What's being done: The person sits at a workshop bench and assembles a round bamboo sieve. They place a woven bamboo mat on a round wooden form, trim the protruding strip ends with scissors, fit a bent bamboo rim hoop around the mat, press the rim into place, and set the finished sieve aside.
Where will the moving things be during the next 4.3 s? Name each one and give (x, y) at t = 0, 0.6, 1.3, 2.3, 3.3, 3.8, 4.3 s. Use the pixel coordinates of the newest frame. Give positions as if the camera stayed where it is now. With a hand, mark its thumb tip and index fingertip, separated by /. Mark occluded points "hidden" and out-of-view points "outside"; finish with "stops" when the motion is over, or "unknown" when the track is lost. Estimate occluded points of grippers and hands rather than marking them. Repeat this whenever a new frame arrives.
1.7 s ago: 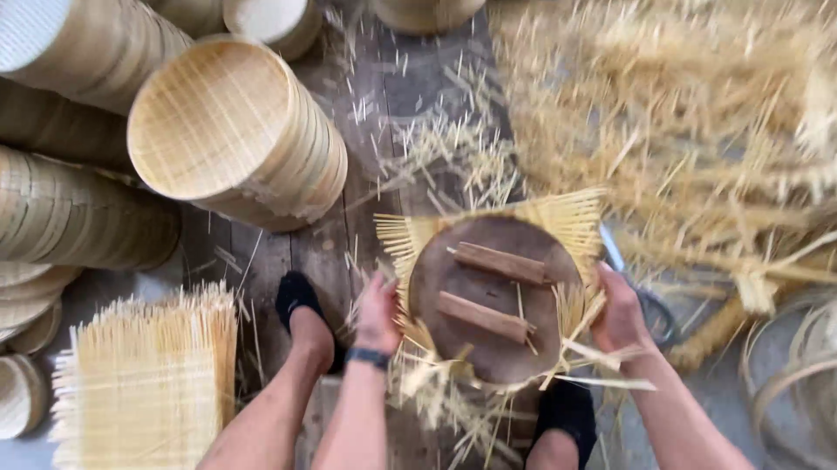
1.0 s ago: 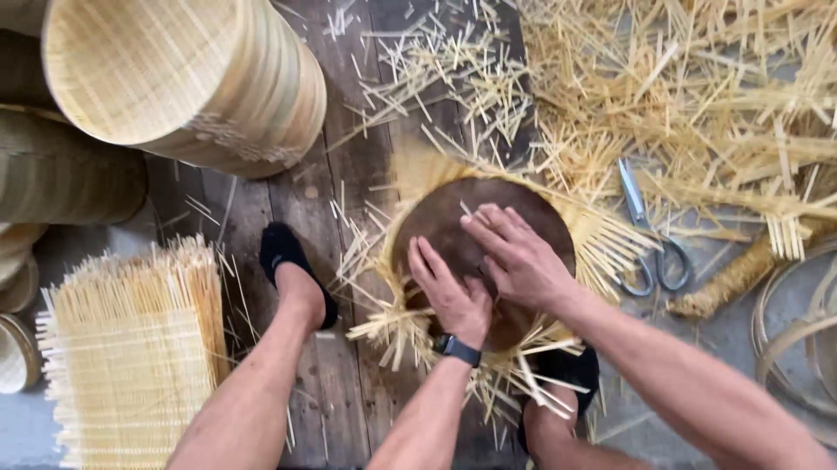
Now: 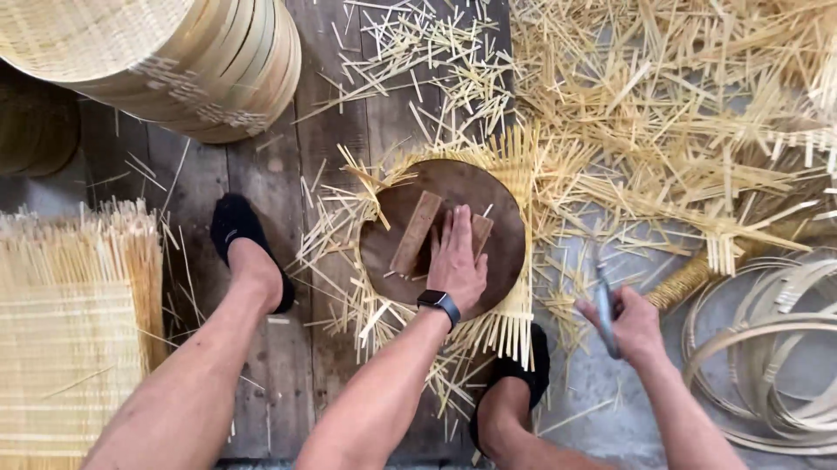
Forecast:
metal scissors: (604, 300) (543, 218) (554, 216) (531, 197) (539, 212) (536, 224) (514, 213)
left hand: (481, 256)/(462, 202) (476, 257)/(465, 203) (451, 282)/(483, 237) (469, 289)/(457, 278) (475, 287)/(446, 217) (451, 307)/(467, 233) (487, 277)/(464, 250)
right hand: (579, 304)/(601, 303) (543, 234)/(576, 216) (558, 233)/(585, 218) (544, 221)/(566, 204) (542, 230)/(564, 210) (545, 227)/(563, 201) (530, 218)/(553, 197)

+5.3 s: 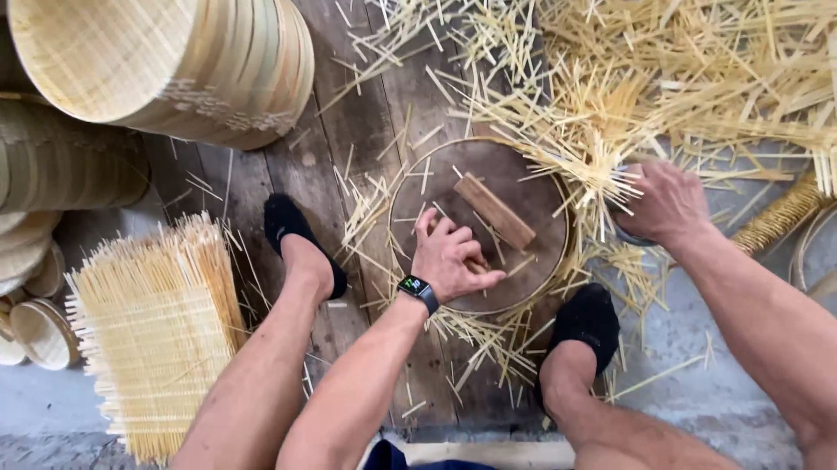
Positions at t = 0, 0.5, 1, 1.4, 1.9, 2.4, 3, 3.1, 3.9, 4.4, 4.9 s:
round wooden form with two handles: (480, 227) (491, 246) (492, 246) (496, 249) (496, 249) (496, 249) (496, 249) (496, 249) (506, 256) (508, 233) (476, 179)
woven bamboo sieve: (480, 227) (491, 246) (492, 246) (496, 249) (496, 249) (496, 249) (496, 249) (496, 249) (506, 256) (508, 233) (472, 180)
metal scissors: (615, 202) (573, 175) (609, 203) (729, 230) (763, 77) (669, 174) (662, 189) stops
pile of bamboo strip offcuts: (700, 76) (700, 76) (700, 76) (700, 76) outside (819, 45) stops
left hand: (500, 278)/(473, 266) (490, 290)/(467, 280) (485, 283)/(468, 280) (502, 241)/(492, 235) (494, 227)/(486, 221) (521, 153)/(510, 150) (503, 154)/(495, 151) (448, 168)/(440, 172) (422, 274)/(427, 280) (440, 272)/(447, 275) (429, 264)/(425, 262)
right hand: (613, 203)/(628, 177) (586, 199)/(619, 156) (621, 212)/(645, 212) (706, 235)/(724, 238) (741, 99)/(780, 101) (632, 231)/(653, 214) (610, 219)/(602, 219) (646, 197)/(634, 198) (589, 258)/(596, 255) (590, 258)/(582, 249) (556, 231)/(564, 204)

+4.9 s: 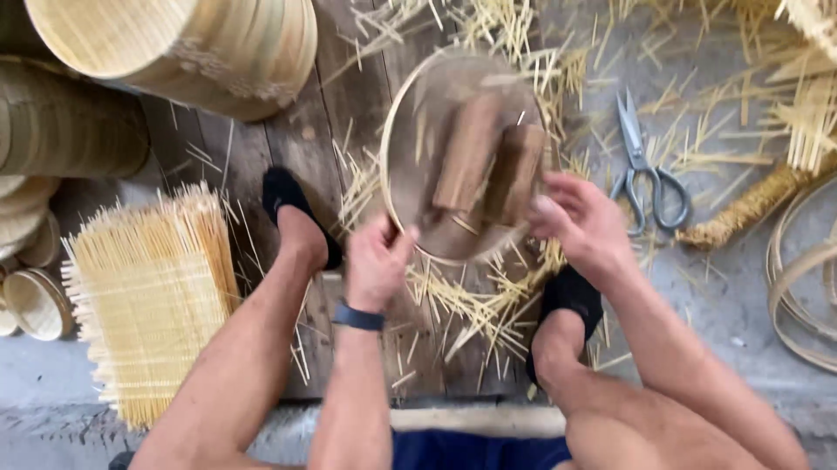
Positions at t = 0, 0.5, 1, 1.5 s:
round wooden form with two handles: (467, 157) (524, 186) (556, 222) (530, 217)
woven bamboo sieve: (463, 157) (519, 148) (482, 137) (416, 153)
left hand: (419, 238)/(415, 237) (473, 197)/(460, 153) (442, 148)/(437, 117) (298, 107)/(318, 117)
right hand: (542, 208)/(551, 183) (517, 199)/(513, 180) (566, 238)/(557, 218) (536, 269)/(523, 255)

